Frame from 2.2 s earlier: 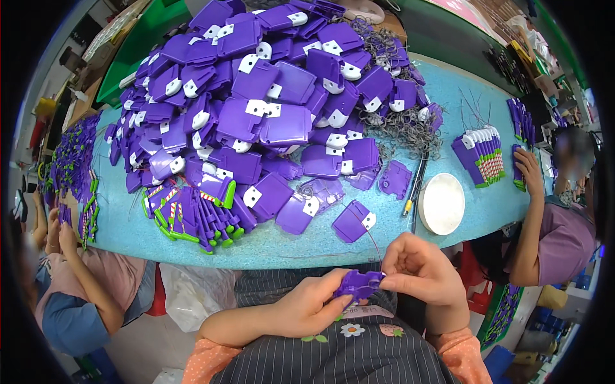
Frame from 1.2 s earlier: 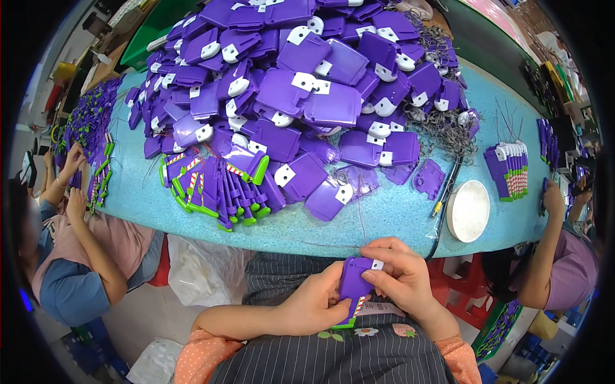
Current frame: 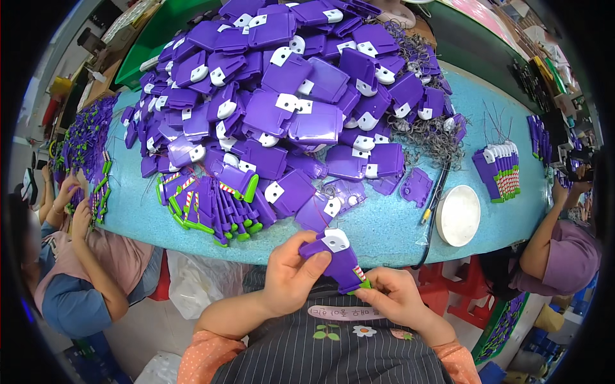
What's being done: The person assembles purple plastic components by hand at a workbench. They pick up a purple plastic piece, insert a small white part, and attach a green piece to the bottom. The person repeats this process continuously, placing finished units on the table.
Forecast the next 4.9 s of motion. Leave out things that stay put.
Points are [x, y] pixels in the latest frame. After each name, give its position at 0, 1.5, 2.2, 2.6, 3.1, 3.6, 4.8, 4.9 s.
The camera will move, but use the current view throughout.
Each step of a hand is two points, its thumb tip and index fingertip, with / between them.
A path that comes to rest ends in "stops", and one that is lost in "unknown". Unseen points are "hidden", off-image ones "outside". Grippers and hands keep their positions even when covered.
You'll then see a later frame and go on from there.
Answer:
purple toy wing assembly with green tip: [342, 267] [490, 175] stops
purple cover with white corner: [332, 254] [486, 166] stops
purple base plate: [317, 213] [324, 242] [352, 265] [311, 267] [257, 235] [321, 280] [319, 276] [329, 280]
purple cover with white corner: [318, 210] [324, 238] [359, 262] [372, 239] stops
striped purple wing with green tip: hidden hidden hidden hidden [319, 226] [311, 310] [322, 292] [321, 292]
left hand: [327, 257]/[332, 246] [310, 257]/[314, 234] [340, 288]/[351, 250] [304, 269]/[310, 259] [253, 243]/[268, 228] [319, 277]/[334, 266] [323, 289]/[326, 265] [324, 291]/[330, 270]
right hand: [358, 294]/[360, 283] [468, 217]/[475, 223] [347, 285]/[365, 235] [358, 255]/[366, 199] [329, 256]/[322, 235] [377, 241]/[362, 222] [342, 266]/[346, 255] [339, 265]/[342, 256]

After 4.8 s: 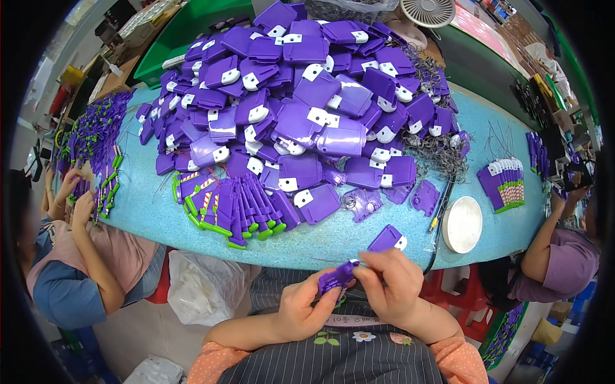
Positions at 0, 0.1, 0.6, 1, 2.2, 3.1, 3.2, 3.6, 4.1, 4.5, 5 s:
purple base plate: [337, 277] [346, 281] [329, 267] [346, 273] [330, 268] [370, 278] [380, 277] [378, 273] [373, 306] [350, 286] [357, 295]
purple cover with white corner: [387, 242] [387, 242] [387, 242] [387, 242] [387, 242] [387, 242] [387, 242] [387, 242] [387, 242] [391, 279] [359, 291]
striped purple wing with green tip: [338, 294] [337, 294] [333, 294] hidden [337, 296] [368, 308] [376, 306] [371, 303] [363, 327] [345, 320] [347, 330]
metal torsion spring: hidden hidden hidden hidden hidden [472, 238] [454, 257] [393, 267] [381, 304] [360, 275] hidden
left hand: [339, 291]/[342, 268] [339, 293]/[346, 273] [328, 278]/[332, 256] [342, 279]/[341, 259] [329, 276]/[337, 254] [364, 292]/[374, 270] [372, 291]/[383, 267] [370, 289]/[382, 266] [358, 317]/[374, 299] [347, 308]/[358, 279] [358, 308]/[360, 291]
right hand: [360, 267]/[364, 257] [357, 266]/[360, 259] [347, 283]/[351, 249] [354, 271]/[352, 255] [380, 222]/[385, 210] [477, 245]/[477, 245] [458, 259]/[457, 259] [400, 273]/[403, 268] [402, 285]/[401, 267] [393, 283]/[400, 270] [364, 292]/[368, 266]

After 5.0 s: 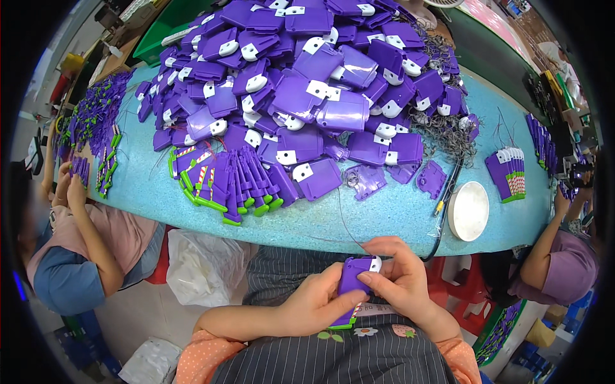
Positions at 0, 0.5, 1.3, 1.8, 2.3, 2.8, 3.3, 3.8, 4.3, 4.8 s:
purple base plate: [357, 279] [359, 280] [348, 258] [391, 263] [497, 164] stops
purple cover with white corner: [358, 276] [360, 276] [348, 255] [392, 260] [497, 163] stops
striped purple wing with green tip: [344, 317] [349, 303] [364, 272] [458, 218] [505, 180] [504, 186] stops
purple base plate: [343, 111] [343, 111] [343, 111] [343, 111] [348, 196] [364, 260] [310, 269] [205, 198] [292, 229] [341, 272]
purple cover with white corner: [343, 108] [343, 108] [343, 108] [343, 108] [347, 194] [368, 259] [391, 219] [398, 212] stops
striped purple wing with green tip: hidden hidden hidden hidden hidden hidden hidden hidden [376, 242] [324, 301]
left hand: [357, 293]/[360, 275] [353, 291]/[356, 275] [345, 257]/[347, 247] [359, 264]/[358, 234] [333, 225]/[337, 181] [354, 278]/[358, 235] [311, 269]/[316, 263] [207, 201]/[218, 185] [287, 227]/[300, 207] [345, 273]/[354, 262]
right hand: [365, 277]/[370, 248] [370, 277]/[379, 271] [361, 282]/[362, 274] [399, 272]/[410, 252] [508, 177]/[521, 170] [363, 281]/[376, 229] [370, 240]/[386, 192] [288, 214]/[279, 194] [402, 263]/[392, 248] [382, 226]/[362, 215]

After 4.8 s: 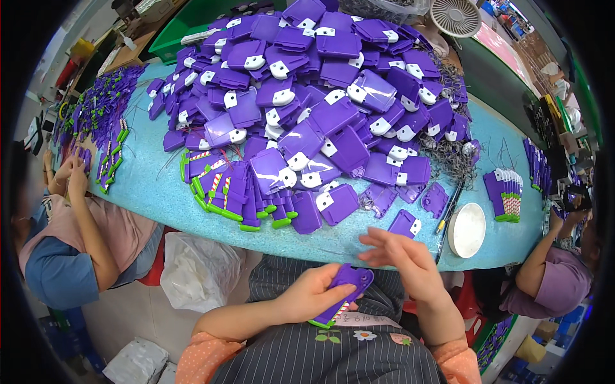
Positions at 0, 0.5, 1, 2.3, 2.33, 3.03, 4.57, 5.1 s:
purple base plate: [352, 282] [335, 262] [342, 267] [346, 271] [345, 271] [342, 259] [356, 249] [362, 268]
striped purple wing with green tip: [330, 311] [336, 293] [340, 299] [344, 299] [344, 299] [343, 288] [359, 283] [357, 299]
metal torsion spring: hidden hidden hidden hidden hidden hidden [434, 228] [481, 244]
left hand: [351, 284]/[359, 274] [335, 269]/[343, 249] [342, 278]/[353, 260] [346, 281]/[353, 264] [346, 281]/[354, 264] [343, 268]/[344, 247] [353, 261]/[358, 241] [358, 282]/[367, 258]
right hand: [390, 241]/[370, 230] [369, 268]/[373, 256] [368, 268]/[372, 259] [369, 269]/[377, 265] [369, 268]/[378, 265] [363, 272]/[372, 241] [445, 242]/[448, 230] [482, 255]/[483, 254]

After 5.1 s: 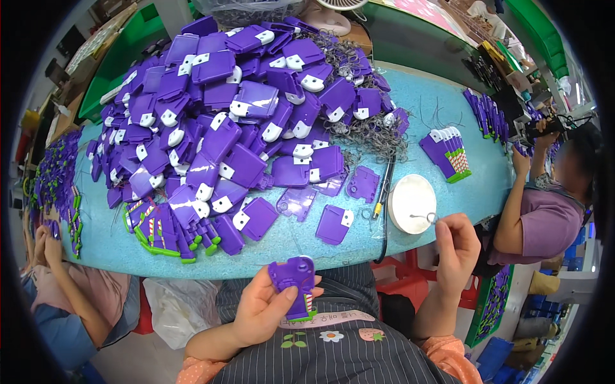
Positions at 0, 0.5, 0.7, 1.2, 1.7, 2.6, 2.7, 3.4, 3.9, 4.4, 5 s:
purple base plate: [292, 276] [312, 280] [323, 290] [298, 293] [305, 298] [307, 300] [306, 300] [297, 285] [423, 197] [428, 151] [428, 151]
purple cover with white corner: [334, 225] [334, 225] [334, 225] [328, 227] [306, 294] [308, 295] [306, 295] [296, 282] [424, 195] [428, 150] [428, 150]
striped purple wing with green tip: [299, 306] [312, 311] [316, 314] [304, 326] [308, 329] [312, 317] [315, 313] [318, 296] [392, 231] [444, 172] [444, 172]
metal torsion spring: [429, 218] [330, 272] [337, 283] [307, 280] hidden hidden hidden hidden hidden hidden hidden
purple base plate: [256, 219] [256, 219] [256, 219] [256, 219] [256, 219] [256, 219] [256, 219] [256, 219] [256, 215] [304, 267] [293, 278]
purple cover with white corner: [256, 217] [256, 217] [256, 217] [256, 217] [256, 217] [256, 217] [256, 217] [256, 217] [256, 214] [303, 265] [294, 277]
left hand: [295, 290]/[300, 264] [312, 294]/[321, 267] [320, 304]/[331, 284] [301, 309]/[306, 283] [310, 317]/[313, 284] [309, 308]/[310, 293] [310, 305]/[313, 290] [290, 285]/[295, 273] [289, 270]/[268, 235] [286, 274]/[298, 262] [290, 298]/[288, 258]
right hand: [433, 229]/[435, 229] [341, 279]/[342, 272] [348, 282]/[354, 269] [331, 241]/[342, 214] [318, 292]/[310, 276] [319, 300]/[328, 291] [317, 303]/[328, 292] [321, 307]/[321, 298] [416, 214]/[422, 197] [402, 213]/[411, 181] [298, 300]/[300, 251]

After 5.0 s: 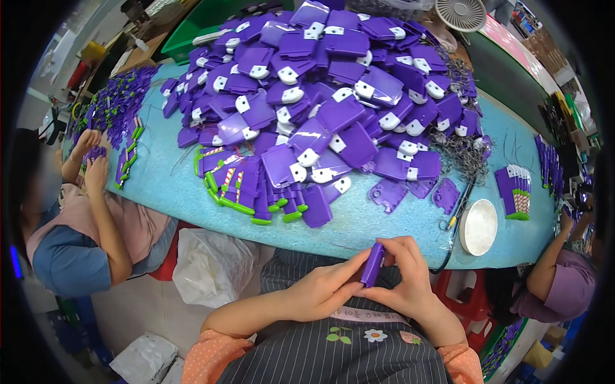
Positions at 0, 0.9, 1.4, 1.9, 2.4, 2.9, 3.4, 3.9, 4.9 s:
purple base plate: [370, 265] [244, 191] [245, 187] [355, 219] [371, 284] [360, 257] [369, 271] [366, 268] [376, 278]
purple cover with white corner: [376, 264] [393, 232] stops
striped purple wing with green tip: hidden [297, 201] [302, 202] [385, 240] [347, 312] [359, 287] [367, 293] hidden hidden
left hand: [356, 285]/[369, 245] [235, 191]/[250, 182] [236, 188]/[250, 180] [339, 230]/[355, 211] [365, 283]/[373, 272] [356, 269]/[367, 247] [366, 282]/[374, 262] [364, 281]/[368, 262] [367, 289]/[376, 274]
right hand: [361, 289]/[381, 241] [333, 231]/[327, 220] [313, 229]/[317, 213] [426, 252]/[401, 245] [410, 235]/[392, 223] [390, 260]/[396, 247] [394, 264]/[402, 256] [387, 260]/[396, 257] [391, 248]/[393, 260]

